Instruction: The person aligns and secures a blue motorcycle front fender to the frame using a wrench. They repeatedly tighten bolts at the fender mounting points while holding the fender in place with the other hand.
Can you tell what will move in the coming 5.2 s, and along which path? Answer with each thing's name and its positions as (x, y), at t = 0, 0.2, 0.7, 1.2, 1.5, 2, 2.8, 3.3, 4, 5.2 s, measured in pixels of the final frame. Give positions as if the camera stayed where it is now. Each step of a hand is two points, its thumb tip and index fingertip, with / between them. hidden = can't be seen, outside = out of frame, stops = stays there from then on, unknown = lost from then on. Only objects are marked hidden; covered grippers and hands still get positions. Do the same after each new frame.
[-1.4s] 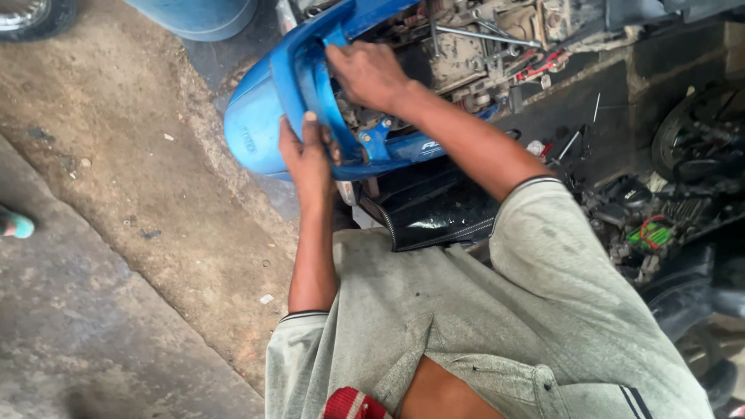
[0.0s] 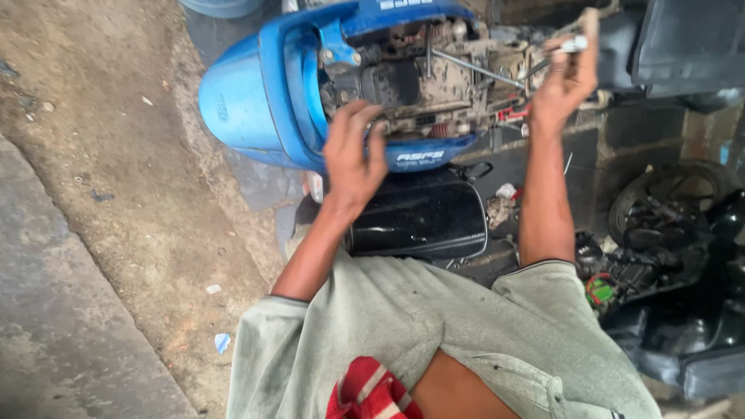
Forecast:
silver ring wrench: (552, 57) (416, 106) (425, 98) (419, 84) (419, 143) (421, 87) (416, 90) (407, 82) (434, 139) (415, 86)
metal mounting bolt: (365, 127) (365, 127) (365, 127) (370, 125) (374, 128) (377, 128) (380, 129) (381, 129) (382, 128) hidden
left hand: (364, 124)/(363, 105) (325, 114)/(312, 95) (306, 126)/(271, 96) (313, 127)/(279, 101) (314, 127)/(281, 101) (317, 126)/(283, 102) (320, 128)/(284, 103) (319, 127)/(283, 103) (315, 127)/(281, 102) (321, 130)/(283, 105)
right hand: (550, 41)/(576, 11) (416, 110)/(416, 97) (394, 119)/(396, 127) (402, 122)/(396, 123) (394, 133)/(392, 123) (402, 122)/(397, 126) (401, 126)/(397, 128) (405, 121)/(398, 125) (400, 128)/(404, 129) (409, 131)/(399, 130)

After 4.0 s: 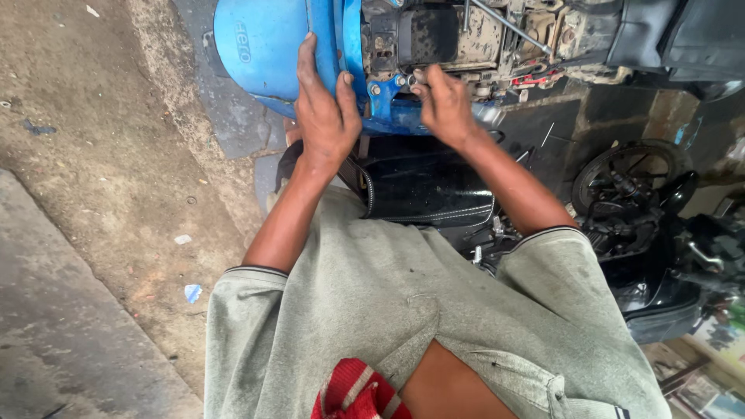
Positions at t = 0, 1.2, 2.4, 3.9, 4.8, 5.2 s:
silver ring wrench: (456, 99) (445, 35) (444, 32) (437, 105) (421, 30) (437, 28)
right hand: (419, 81)/(425, 84) (430, 87)/(422, 85) (424, 81)/(410, 81) (406, 87)/(413, 78) (425, 78)/(412, 83) (431, 79)/(413, 75)

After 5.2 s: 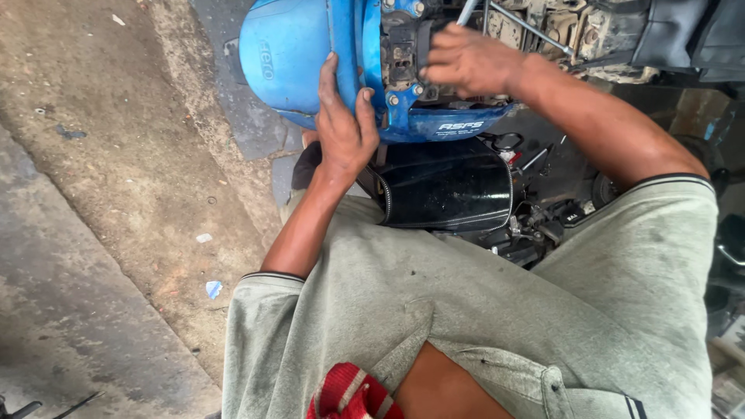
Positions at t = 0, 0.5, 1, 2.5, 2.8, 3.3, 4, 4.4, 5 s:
silver ring wrench: (454, 33) (431, 36) (453, 112) (438, 35) (464, 105) (455, 44) (462, 111) (485, 74) (466, 116)
right hand: (447, 83)/(429, 80) (432, 88)/(427, 91) (429, 90)/(433, 85) (431, 87)/(424, 89) (420, 90)/(420, 84) (430, 87)/(422, 88) (418, 106)/(419, 87) (438, 78)/(439, 81) (423, 96)/(424, 84)

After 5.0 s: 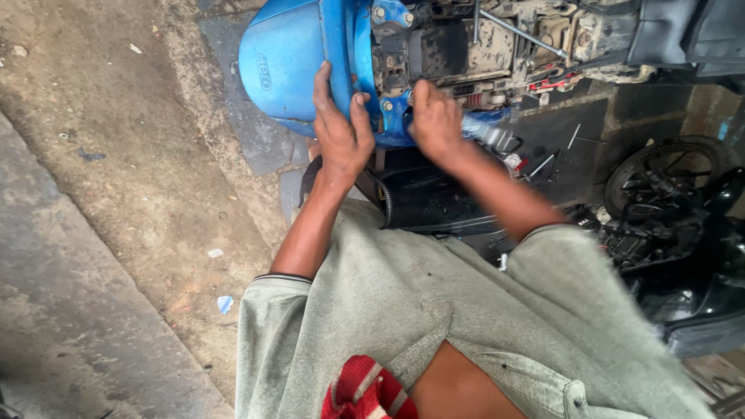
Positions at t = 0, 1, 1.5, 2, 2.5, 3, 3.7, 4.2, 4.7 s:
silver ring wrench: (463, 121) (451, 100) (429, 67) (426, 38) (431, 34) (424, 56) (425, 127) (429, 80) (428, 79)
metal mounting bolt: (410, 95) hidden hidden hidden hidden (398, 95) (393, 97) stops
left hand: (356, 95)/(322, 64) (329, 94)/(289, 65) (314, 79)/(269, 47) (317, 77)/(274, 43) (384, 139)/(388, 97) (389, 140)/(396, 103) (387, 148)/(397, 104) (398, 152)/(398, 108) (393, 144)/(389, 106)
right hand: (421, 104)/(421, 92) (390, 95)/(393, 86) (378, 105)/(364, 87) (384, 99)/(371, 89) (389, 102)/(389, 80) (433, 54)/(456, 18) (432, 131)/(450, 144) (445, 77)/(471, 64) (440, 76)/(463, 57)

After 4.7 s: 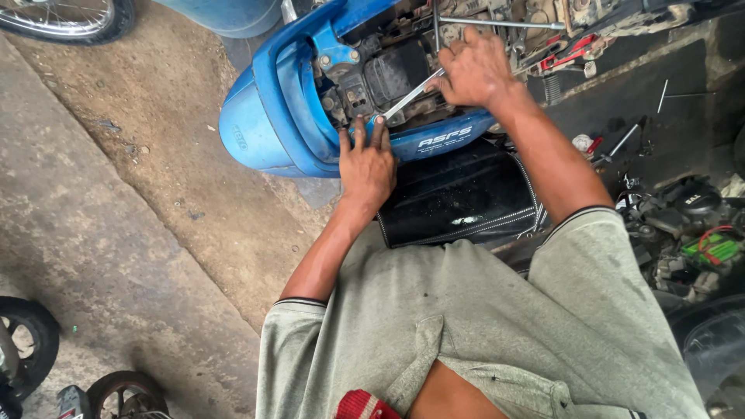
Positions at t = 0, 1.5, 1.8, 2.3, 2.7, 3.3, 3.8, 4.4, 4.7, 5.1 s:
silver ring wrench: (419, 91) (417, 105) (392, 100) (384, 93) (409, 124) (293, 173) (297, 159) (286, 157) (382, 152) (404, 108)
left hand: (394, 161)/(383, 127) (358, 156)/(372, 115) (342, 151)/(346, 119) (372, 163)/(354, 136) (384, 179)/(364, 156) (306, 173)/(308, 168) (310, 156)/(308, 156) (299, 171)/(300, 157) (363, 155)/(367, 140) (353, 165)/(342, 131)
right hand: (429, 85)/(450, 60) (432, 107)/(465, 112) (403, 97)/(437, 81) (388, 84)/(414, 60) (419, 126)/(438, 127) (367, 139)/(368, 131) (370, 138)/(376, 125) (367, 143)/(381, 135) (385, 166)/(385, 171) (403, 111)/(404, 105)

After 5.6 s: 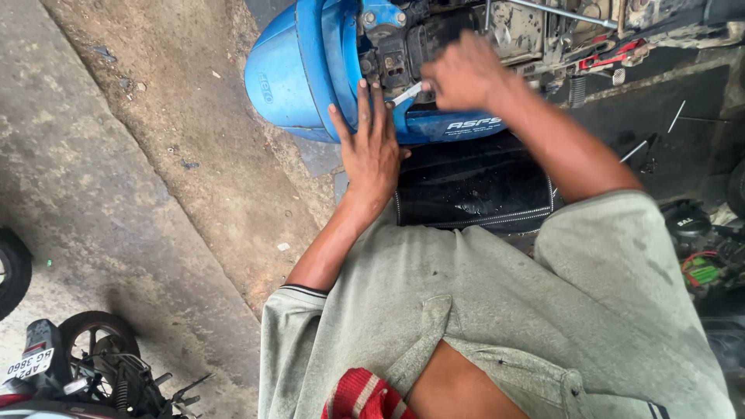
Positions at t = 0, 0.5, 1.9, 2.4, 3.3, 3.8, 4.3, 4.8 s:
silver ring wrench: (425, 85) (431, 106) (429, 100) (418, 67) (425, 69) (424, 96) (429, 74) (429, 58)
metal mounting bolt: (390, 105) (391, 101) (401, 85) (390, 85) hidden hidden hidden hidden
left hand: (405, 156)/(385, 103) (393, 143)/(386, 99) (397, 132)/(392, 85) (392, 127)/(385, 93) (395, 124)/(392, 90) (396, 124)/(389, 96) (405, 122)/(393, 94) (411, 120)/(396, 100)
right hand: (435, 92)/(433, 84) (423, 103)/(443, 108) (422, 99)/(441, 109) (409, 78)/(427, 61) (415, 77)/(438, 67) (416, 94)/(433, 97) (421, 73)/(449, 76) (417, 65)/(442, 53)

